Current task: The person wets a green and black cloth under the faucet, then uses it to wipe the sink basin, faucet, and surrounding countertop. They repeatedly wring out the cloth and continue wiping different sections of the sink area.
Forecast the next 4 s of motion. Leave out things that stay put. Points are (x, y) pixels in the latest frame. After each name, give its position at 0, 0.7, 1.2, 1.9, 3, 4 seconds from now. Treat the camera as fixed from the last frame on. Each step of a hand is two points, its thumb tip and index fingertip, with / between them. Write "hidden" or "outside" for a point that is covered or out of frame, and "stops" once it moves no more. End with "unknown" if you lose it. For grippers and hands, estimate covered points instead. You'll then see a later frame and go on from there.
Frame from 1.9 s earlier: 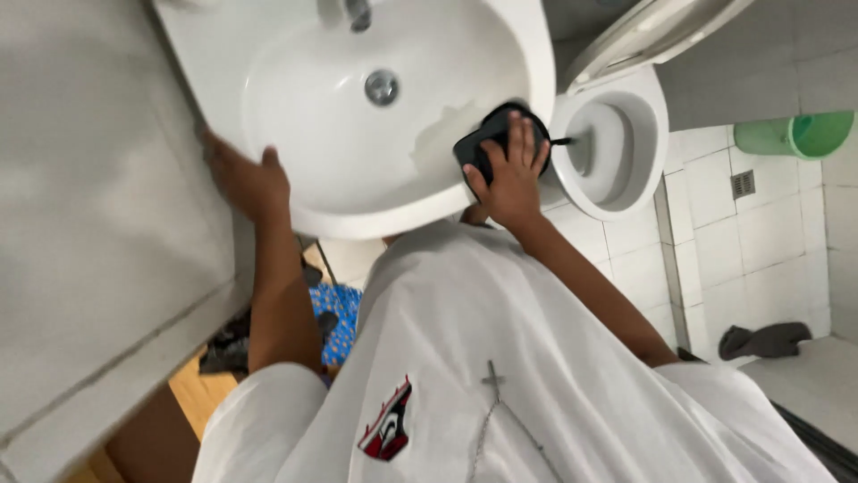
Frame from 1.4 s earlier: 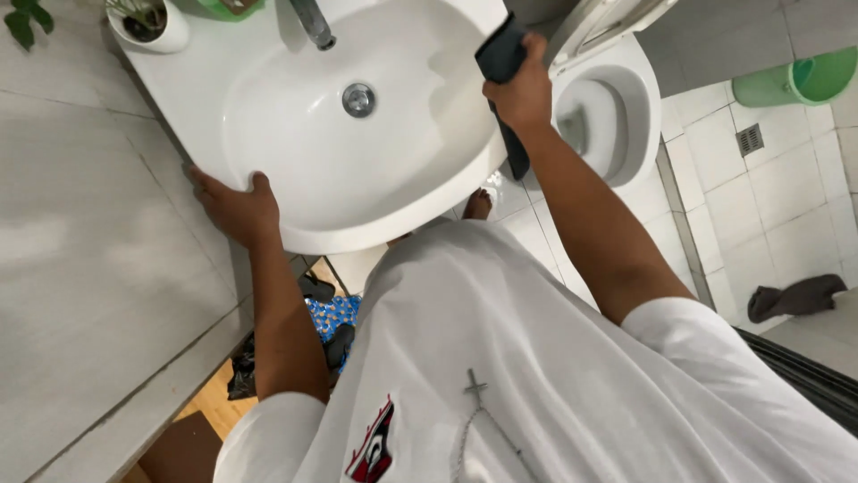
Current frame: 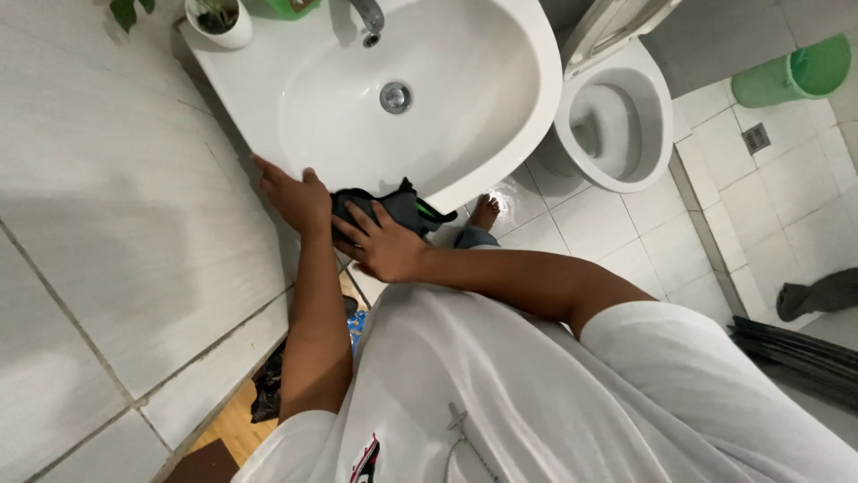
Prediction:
dark grey and green cloth: (389, 215) (359, 210) (371, 203) (443, 188) (531, 47) (477, 4)
left hand: (306, 174)/(255, 161) (357, 209)/(351, 200) (328, 213)/(302, 207) (420, 233)/(400, 185) (532, 58)/(494, 52) (415, 113)/(397, 95)
right hand: (351, 270)/(332, 241) (341, 243)/(333, 217) (359, 237)/(334, 212) (416, 220)/(405, 200) (525, 79)/(505, 67) (447, 33)/(470, 2)

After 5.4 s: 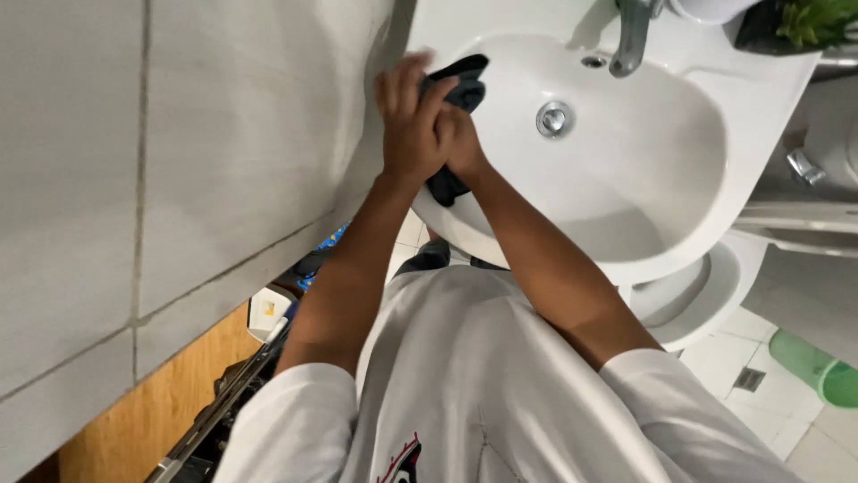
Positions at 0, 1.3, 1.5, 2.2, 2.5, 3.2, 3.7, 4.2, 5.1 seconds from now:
dark grey and green cloth: (452, 121) (645, 241) (669, 212) (705, 143) (680, 203) (465, 231) (478, 216) (529, 149) (446, 187)
left hand: (433, 95)/(445, 72) (640, 302)/(652, 230) (689, 278)/(700, 197) (743, 200)/(718, 123) (666, 243)/(669, 166) (440, 254)/(462, 227) (456, 217)/(470, 169) (411, 111)/(392, 93) (415, 111)/(400, 94)
right hand: (418, 107)/(441, 127) (621, 267)/(639, 249) (664, 245)/(676, 215) (710, 164)/(703, 120) (659, 200)/(675, 161) (457, 248)/(467, 217) (485, 212)/(489, 178) (519, 150)/(531, 134) (447, 193)/(467, 215)

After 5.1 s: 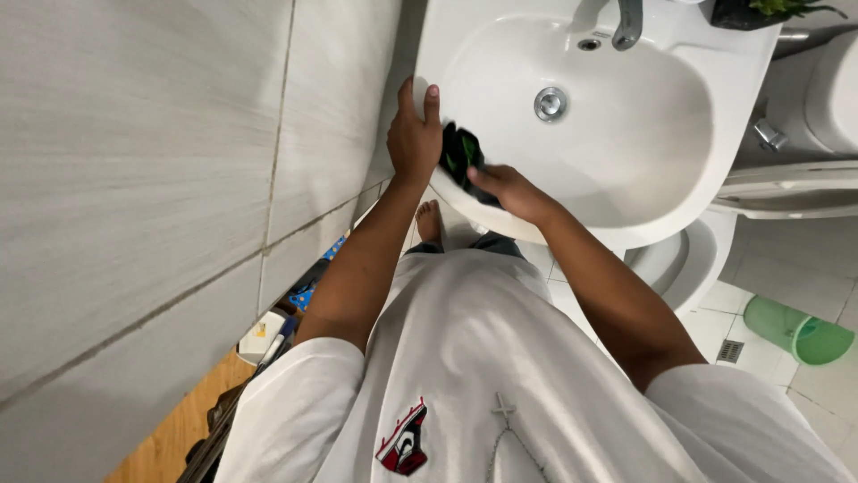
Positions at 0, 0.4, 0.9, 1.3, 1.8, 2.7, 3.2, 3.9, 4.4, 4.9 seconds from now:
dark grey and green cloth: (465, 161) (508, 217) (674, 185) (798, 179) (704, 185) (754, 65) (729, 121) (503, 201) (439, 165) (430, 30)
left hand: (434, 88)/(412, 78) (433, 92)/(411, 80) (432, 98)/(408, 84) (436, 93)/(415, 81) (438, 90)/(414, 83) (438, 90)/(416, 84) (431, 91)/(401, 83) (495, 216)/(489, 198) (399, 200)/(395, 173) (403, 243)/(400, 221)
right hand: (468, 165)/(485, 189) (506, 250)/(516, 239) (670, 206)/(687, 201) (831, 170)/(833, 168) (674, 209)/(694, 195) (697, 110)/(762, 71) (678, 154)/(730, 127) (473, 242)/(476, 218) (401, 188)/(407, 174) (391, 52)/(407, 34)

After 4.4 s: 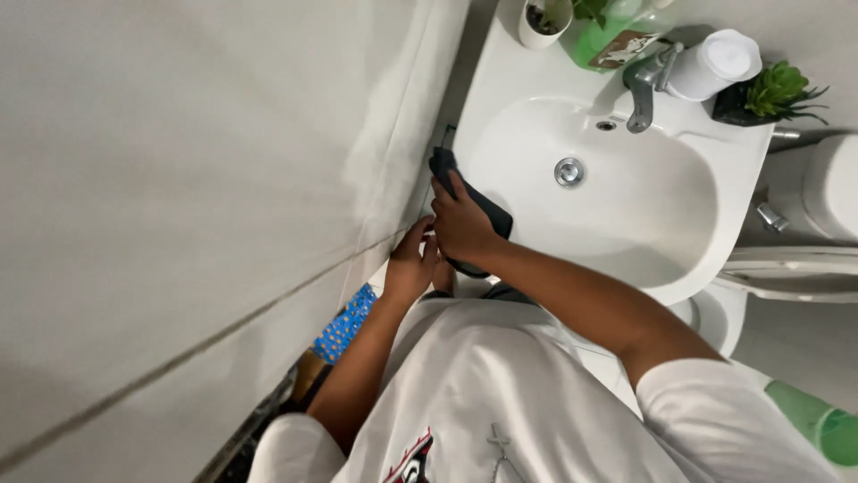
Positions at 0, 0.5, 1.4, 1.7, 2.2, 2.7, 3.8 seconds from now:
dark grey and green cloth: (469, 212) (471, 101) (478, 92) (461, 182) (524, 263) (629, 290) (753, 188)
left hand: (432, 239)/(430, 216) (429, 280)/(427, 260) (422, 306)/(416, 288) (424, 257)/(419, 239) (492, 268)/(471, 258) (620, 320)/(659, 269) (742, 240)/(734, 178)
right hand: (433, 230)/(440, 218) (437, 115)/(451, 103) (445, 100)/(456, 77) (440, 194)/(444, 195) (526, 293)/(516, 285) (612, 318)/(615, 308) (769, 171)/(751, 180)

